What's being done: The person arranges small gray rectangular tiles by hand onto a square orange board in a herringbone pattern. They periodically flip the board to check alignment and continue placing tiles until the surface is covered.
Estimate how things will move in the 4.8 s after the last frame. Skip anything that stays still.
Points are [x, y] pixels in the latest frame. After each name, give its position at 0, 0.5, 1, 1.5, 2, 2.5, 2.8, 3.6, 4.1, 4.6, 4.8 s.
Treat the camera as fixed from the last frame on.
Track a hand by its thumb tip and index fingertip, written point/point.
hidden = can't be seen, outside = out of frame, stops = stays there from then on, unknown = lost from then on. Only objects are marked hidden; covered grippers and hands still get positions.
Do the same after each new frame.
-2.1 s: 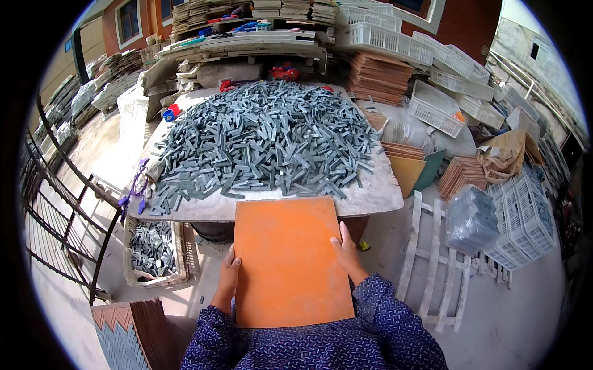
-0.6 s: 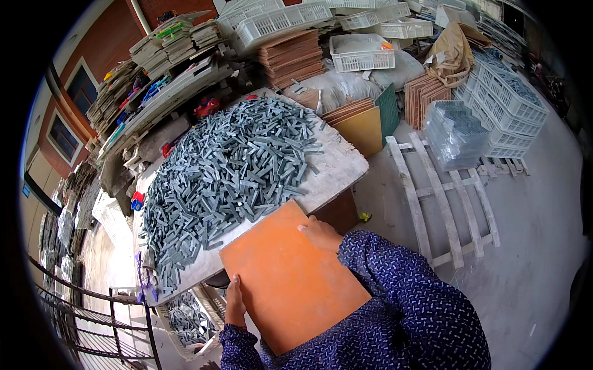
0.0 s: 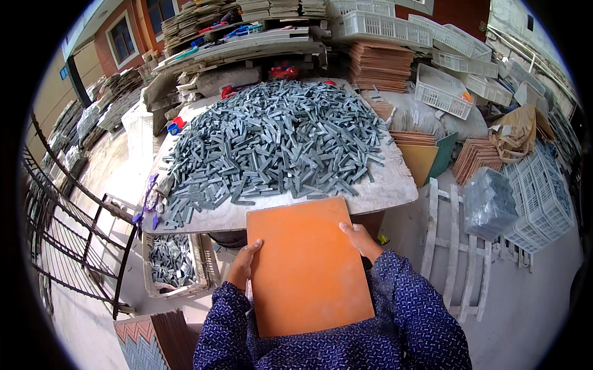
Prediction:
orange herringbone mold board: [308, 266] [306, 267] [305, 270] [308, 263] [307, 265] [305, 262] [296, 222] [303, 263] [308, 264] stops
left hand: [261, 241]/[266, 241] [265, 242]/[255, 229] [261, 247]/[272, 243] [257, 257]/[250, 242] [254, 268]/[253, 254] [241, 263]/[239, 249] [197, 195]/[207, 185] [244, 260]/[237, 246] [259, 278]/[250, 260] [251, 239]/[261, 238] [257, 245]/[266, 245]
right hand: [340, 225]/[337, 230] [330, 224]/[331, 204] [308, 217]/[314, 199] [317, 225]/[321, 200] [349, 254]/[358, 233] [351, 246]/[356, 227] [363, 168]/[357, 162] [355, 230]/[351, 220] [354, 254]/[360, 238] [342, 228]/[347, 223] [343, 231]/[349, 228]

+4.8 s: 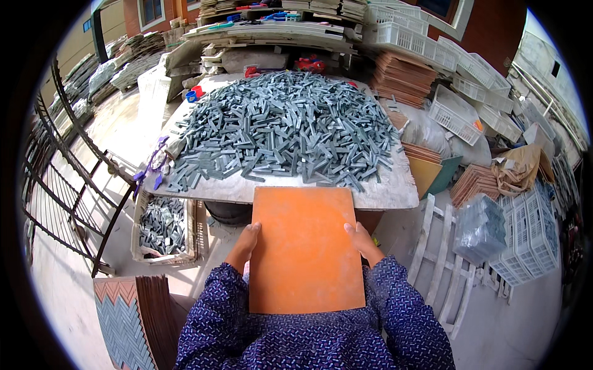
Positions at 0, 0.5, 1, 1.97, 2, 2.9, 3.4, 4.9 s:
orange herringbone mold board: [306, 249] [305, 251] [306, 236] hidden hidden hidden [294, 238] [296, 236]
orange herringbone mold board: hidden hidden hidden [296, 240] [296, 240] [296, 240] [297, 155] [308, 133]
left hand: [259, 223]/[266, 225] [263, 233]/[268, 232] [263, 218]/[266, 214] [250, 242]/[258, 230] [250, 243]/[258, 231] [246, 273]/[236, 251] [210, 151]/[215, 131] [277, 244]/[270, 217]
right hand: [344, 225]/[349, 223] [341, 236]/[338, 231] [343, 228]/[338, 220] [343, 238]/[336, 228] [343, 238]/[335, 229] [338, 270]/[351, 247] [363, 169]/[387, 143] [282, 263]/[284, 227]

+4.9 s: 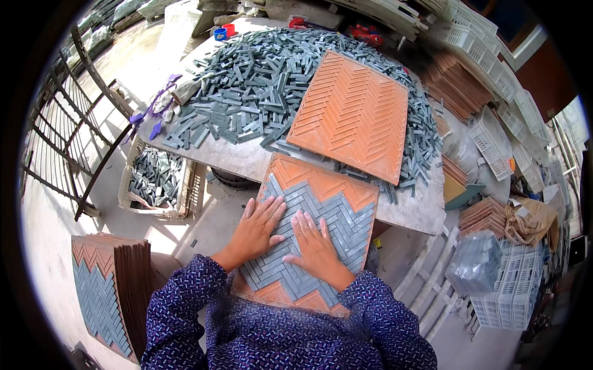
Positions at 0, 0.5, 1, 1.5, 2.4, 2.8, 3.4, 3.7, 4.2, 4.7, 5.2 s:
small gray rectangular tile: hidden hidden hidden hidden hidden hidden hidden hidden [330, 195] [316, 293] [314, 293]
left hand: [284, 236]/[282, 203] [287, 249]/[284, 213] [304, 264]/[310, 228] [225, 258]/[218, 233] [246, 289]/[240, 266] [252, 291]/[241, 263] [281, 295]/[277, 261] [281, 296]/[277, 261] unknown
right hand: [284, 259]/[296, 219] [292, 259]/[304, 225] [339, 249]/[345, 233] [302, 186]/[303, 181] [284, 288]/[280, 282] [276, 293]/[277, 287] [315, 194]/[311, 186] [341, 187]/[339, 180] [337, 192]/[341, 187] [326, 285]/[327, 284] [310, 295]/[314, 286]

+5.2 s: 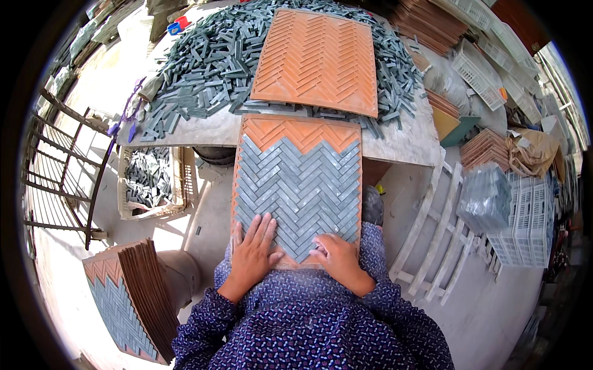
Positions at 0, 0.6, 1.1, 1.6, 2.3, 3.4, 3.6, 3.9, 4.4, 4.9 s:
small gray rectangular tile: hidden [350, 147] [353, 149] [350, 254] [348, 253] hidden hidden hidden hidden hidden
left hand: [280, 255]/[272, 221] [302, 240]/[294, 199] [303, 234]/[299, 198] [303, 233]/[298, 196] unknown
right hand: [314, 252]/[315, 241] [350, 159]/[350, 154] [358, 140]/[361, 141] [364, 241]/[361, 241] [346, 254]/[354, 242] [315, 241]/[327, 199] [320, 200]/[338, 161] unknown

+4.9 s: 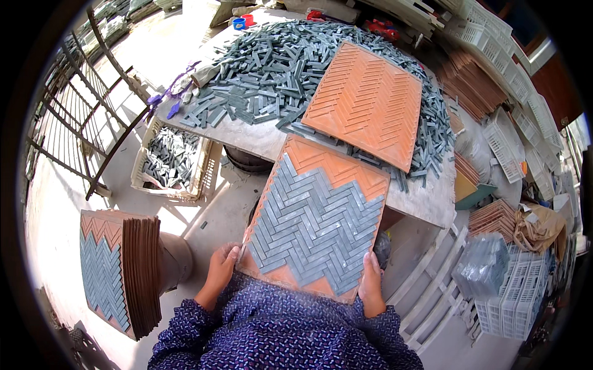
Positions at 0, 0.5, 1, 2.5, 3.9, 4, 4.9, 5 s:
orange herringbone mold board: [315, 220] [280, 229] [251, 217] [258, 216] [104, 273] [104, 274] [108, 266] [103, 264]
left hand: [238, 251]/[240, 245] [211, 261]/[228, 244] [193, 243]/[214, 233] [202, 260]/[219, 255] [113, 313]/[127, 321] [113, 313]/[127, 321] [111, 308]/[114, 304] [112, 301]/[108, 310]
right hand: [367, 253]/[361, 243] [332, 267]/[323, 255] [320, 248]/[317, 232] [358, 208]/[345, 212] [365, 212]/[376, 215] stops

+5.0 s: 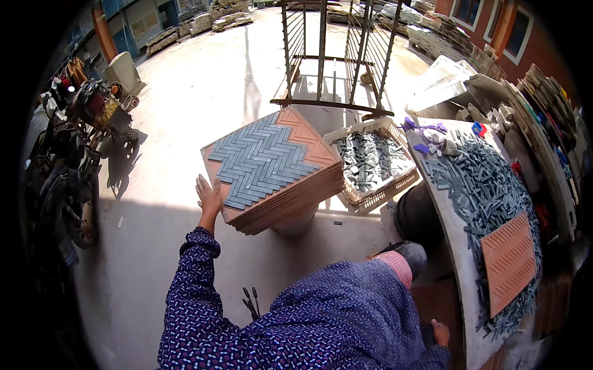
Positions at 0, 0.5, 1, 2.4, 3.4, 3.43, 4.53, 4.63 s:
orange herringbone mold board: [510, 262] [510, 262] [510, 262] [434, 312] [429, 301] [431, 301] stops
left hand: [217, 178]/[199, 175] [247, 184]/[241, 167] [291, 176]/[283, 150] [408, 243]/[408, 228] [403, 261]/[406, 251] [410, 259]/[414, 248] [493, 259]/[499, 250] [492, 261]/[498, 253]
right hand: [432, 321]/[434, 328] [432, 325]/[433, 331] [427, 327]/[427, 334] [408, 355]/[411, 331] [434, 346]/[436, 344] [445, 341]/[450, 342] [501, 288]/[508, 292] [497, 287]/[503, 290]

